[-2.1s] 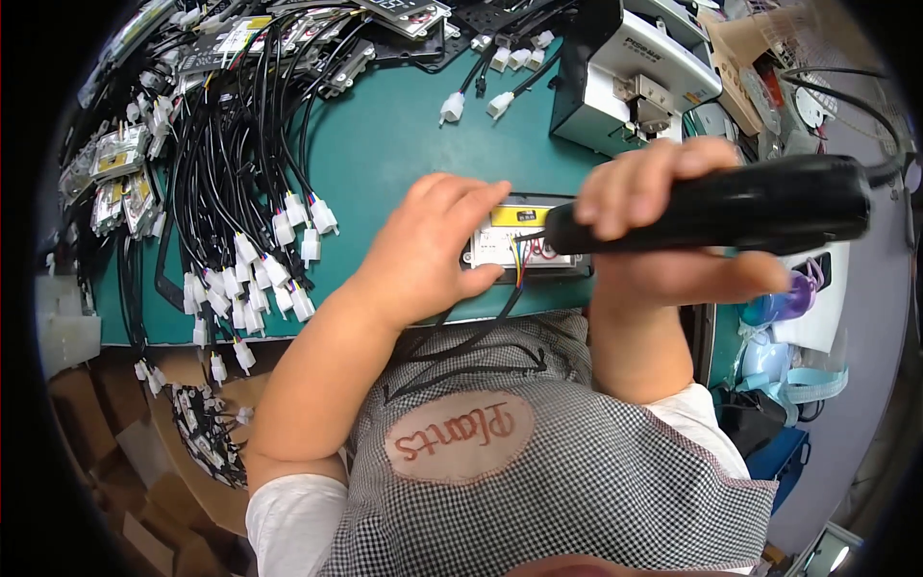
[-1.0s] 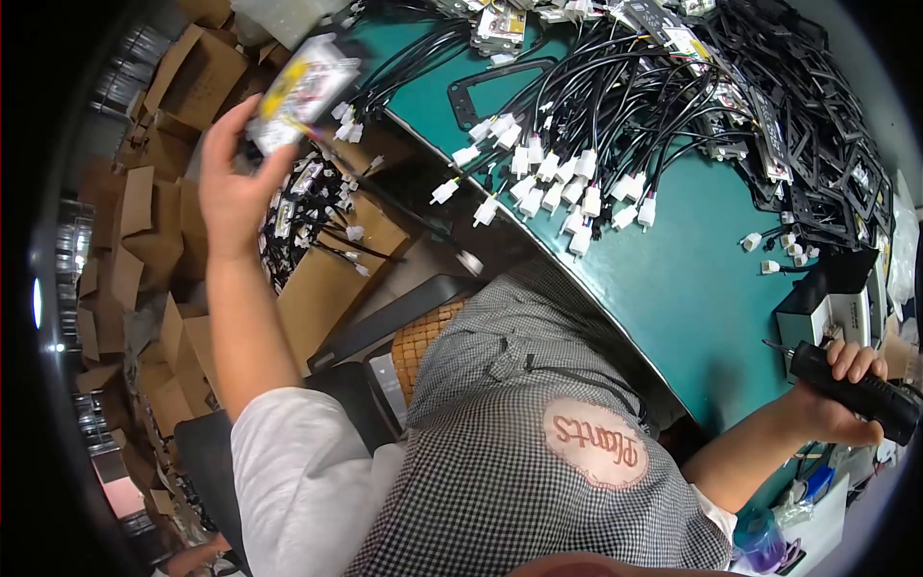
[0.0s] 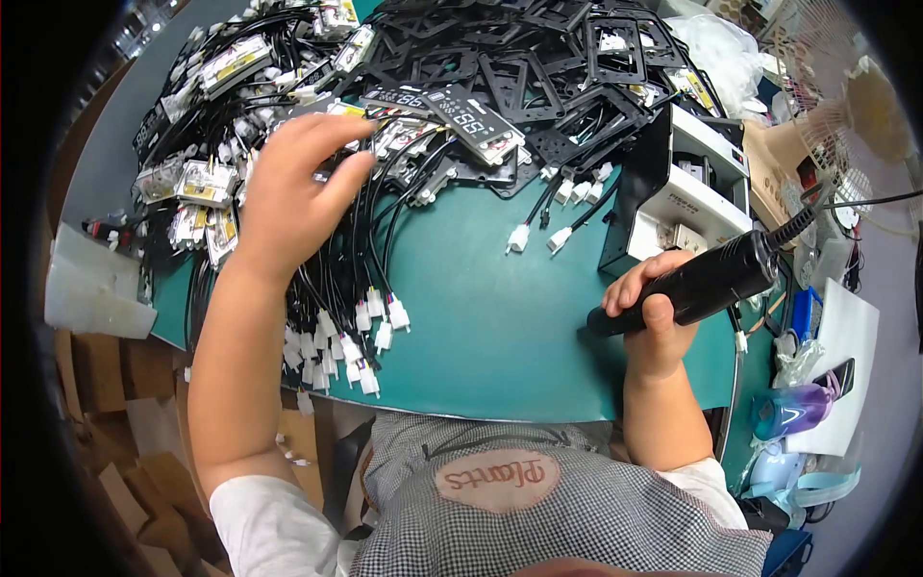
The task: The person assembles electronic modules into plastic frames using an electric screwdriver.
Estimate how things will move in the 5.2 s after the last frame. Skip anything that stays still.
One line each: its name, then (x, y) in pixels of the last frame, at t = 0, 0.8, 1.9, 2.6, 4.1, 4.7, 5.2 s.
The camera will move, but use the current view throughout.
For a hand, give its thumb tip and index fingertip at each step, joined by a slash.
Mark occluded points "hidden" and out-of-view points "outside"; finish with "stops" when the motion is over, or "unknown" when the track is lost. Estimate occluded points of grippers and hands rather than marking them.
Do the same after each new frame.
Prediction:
black electric screwdriver: (689, 288) (700, 282) (690, 261) (691, 259) (693, 261) (757, 327) (755, 325)
black plastic frame: hidden (451, 28) (526, 331) (518, 334) (528, 353) (528, 353) (534, 348)
white display module with cables: (473, 123) (473, 123) (473, 123) (473, 123) hidden (495, 347) (530, 344)
left hand: (364, 157)/(365, 130) (427, 26)/(422, 17) (493, 374)/(508, 351) (484, 383)/(492, 369) unknown
right hand: (657, 308)/(653, 266) (630, 306)/(644, 270) (665, 257)/(664, 244) (654, 266)/(656, 248) (664, 254)/(663, 246) (758, 321)/(740, 283) (773, 320)/(749, 276)

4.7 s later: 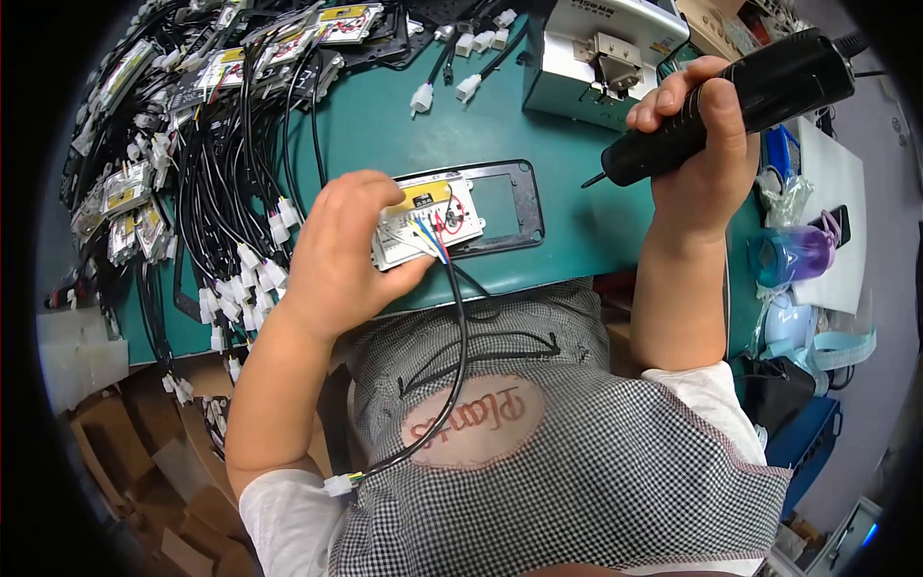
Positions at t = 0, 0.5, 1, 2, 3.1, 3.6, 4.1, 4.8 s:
black electric screwdriver: (728, 110) (724, 110) (781, 117) (687, 99) (767, 84) (766, 89) (712, 97) (688, 198)
black plastic frame: (464, 213) (471, 211) (491, 201) (495, 198) (500, 203) (500, 199) (500, 203) (492, 203)
white display module with cables: (425, 221) (469, 210) (489, 199) stops
left hand: (415, 256)/(400, 194) (456, 253)/(459, 209) (466, 247)/(471, 201) (469, 248)/(475, 198) (469, 253)/(475, 204) (467, 252)/(473, 202) (466, 252)/(470, 204) (472, 246)/(476, 202)
right hand: (724, 92)/(689, 68) (745, 95)/(697, 58) (855, 210)/(794, 76) (752, 213)/(625, 73) (846, 170)/(781, 47) (837, 154)/(785, 59) (830, 163)/(677, 31) (725, 295)/(616, 147)

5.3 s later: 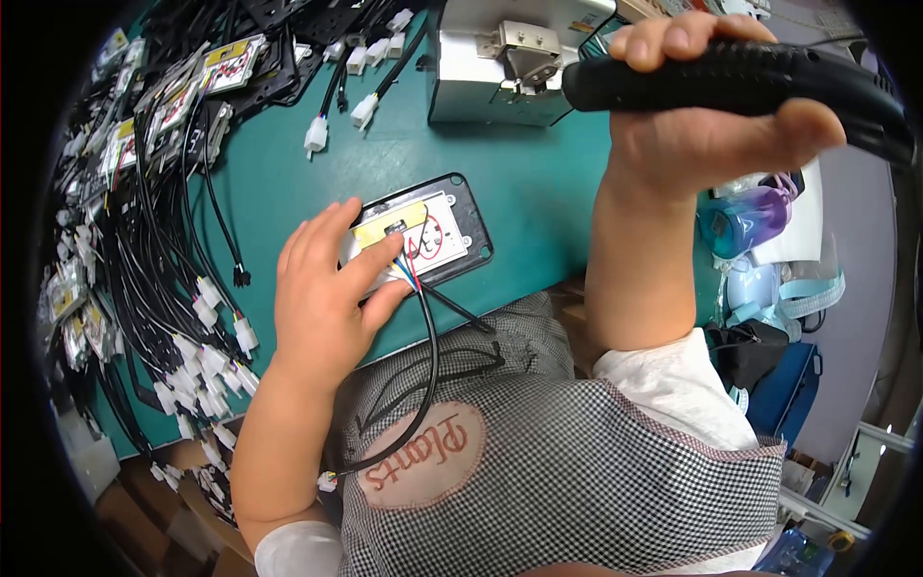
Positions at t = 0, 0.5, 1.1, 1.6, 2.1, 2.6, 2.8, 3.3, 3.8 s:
black electric screwdriver: (736, 84) (653, 76) (391, 294) (390, 270) (657, 110) (637, 108) (598, 114) (599, 96) (598, 85)
black plastic frame: (418, 235) (416, 239) (378, 256) (381, 249) (141, 448) hidden hidden hidden hidden
white display module with cables: (412, 237) (411, 241) (364, 254) (367, 247) (143, 451) hidden hidden hidden hidden
left hand: (394, 289)/(390, 241) (388, 295)/(390, 240) (367, 296)/(342, 219) (373, 288)/(349, 219) (180, 508)/(134, 501) (156, 468)/(134, 458) (127, 387)/(109, 371) (238, 23)/(235, 10) outside
right hand: (826, 204)/(727, 18) (815, 171)/(629, 8) (501, 440)/(323, 228) (496, 391)/(330, 245) (827, 211)/(666, 21) (778, 171)/(604, 30) (635, 190)/(544, 69) (555, 129)/(544, 82) (542, 115)/(540, 76)

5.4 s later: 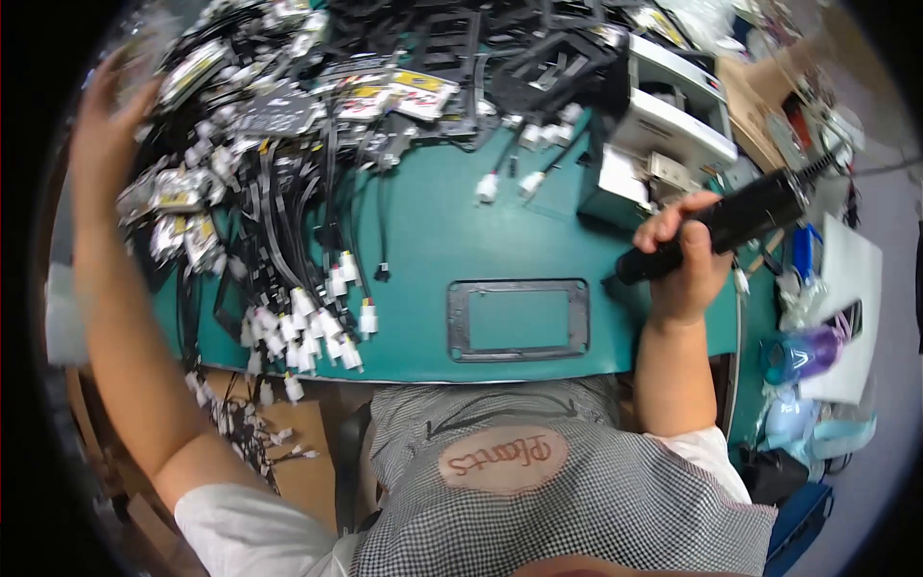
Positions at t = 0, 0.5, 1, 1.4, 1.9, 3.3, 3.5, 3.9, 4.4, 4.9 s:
black electric screwdriver: (714, 226) (803, 249) (769, 202) (749, 294) (723, 271) (790, 209) (765, 216) (739, 318) (729, 310) (797, 268)
black plastic frame: (518, 319) (518, 319) (518, 319) (532, 317) (536, 313) (557, 305) stops
white display module with cables: (133, 61) (118, 169) (133, 275) (539, 321) (539, 316) (564, 306) stops
right hand: (694, 230)/(688, 201) (831, 304)/(801, 199) (820, 287)/(763, 170) (789, 390)/(732, 255) (763, 351)/(690, 234) (844, 257)/(812, 193) (834, 235)/(770, 165) (776, 410)/(720, 277) (748, 404)/(690, 289) (835, 333)/(800, 231)

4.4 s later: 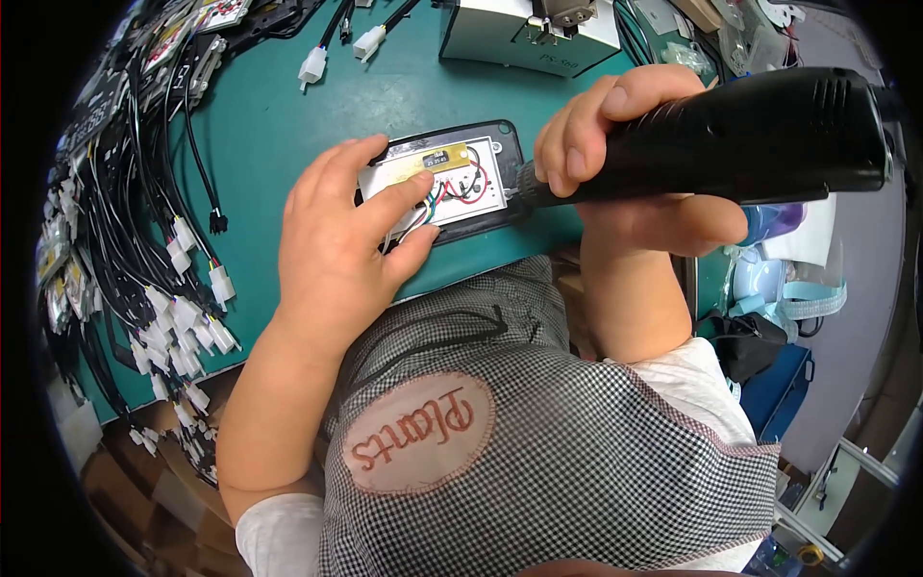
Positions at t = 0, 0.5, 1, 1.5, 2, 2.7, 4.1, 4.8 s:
black electric screwdriver: (707, 144) (798, 99) hidden (838, 93) (876, 197) (794, 221) (631, 136) (779, 90)
black plastic frame: (444, 185) (454, 182) (455, 183) (456, 184) (467, 179) (435, 199) (413, 193) (144, 341)
white display module with cables: (438, 186) (443, 184) (443, 184) (444, 185) (467, 175) (441, 192) (411, 190) (155, 321)
right hand: (754, 308)/(627, 108) (856, 207)/(794, 45) unknown

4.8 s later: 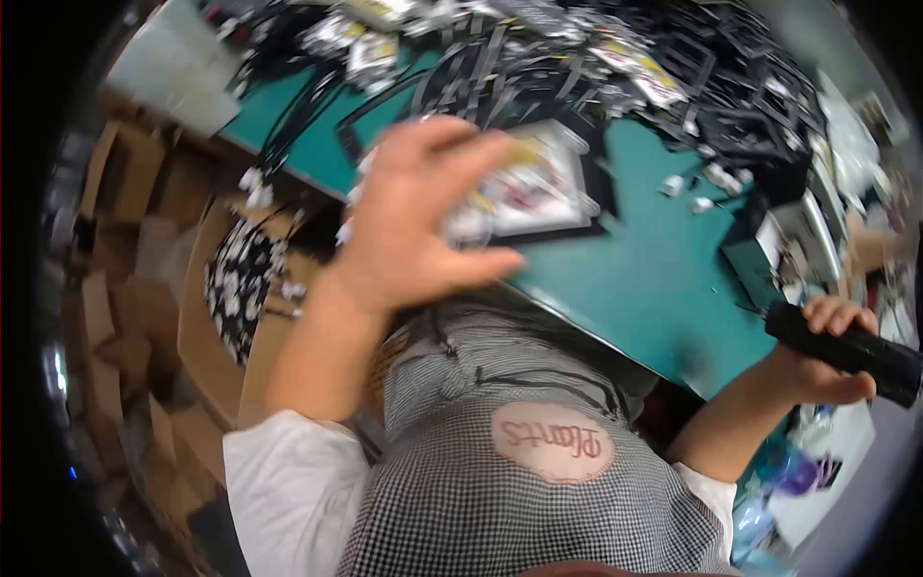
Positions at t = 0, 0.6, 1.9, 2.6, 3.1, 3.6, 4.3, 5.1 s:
black electric screwdriver: (844, 351) (817, 310) (809, 301) (810, 304) (810, 302) (812, 305) (835, 359) (862, 352)
black plastic frame: hidden hidden (720, 144) (653, 304) (653, 304) (653, 304) (662, 314) (659, 300)
white display module with cables: (534, 17) (534, 17) (534, 17) (534, 17) outside outside (663, 308) (654, 298)
left hand: (498, 261)/(497, 154) (279, 171)/(273, 152) (691, 90)/(687, 94) (602, 81)/(616, 51) outside outside (625, 315)/(667, 298) (619, 309)/(655, 286)
right hand: (864, 411)/(863, 315) (840, 348)/(817, 274) (789, 291)/(790, 276) (805, 296)/(803, 279) (803, 292)/(801, 277) (806, 291)/(808, 278) (839, 354)/(839, 322) (861, 418)/(875, 325)

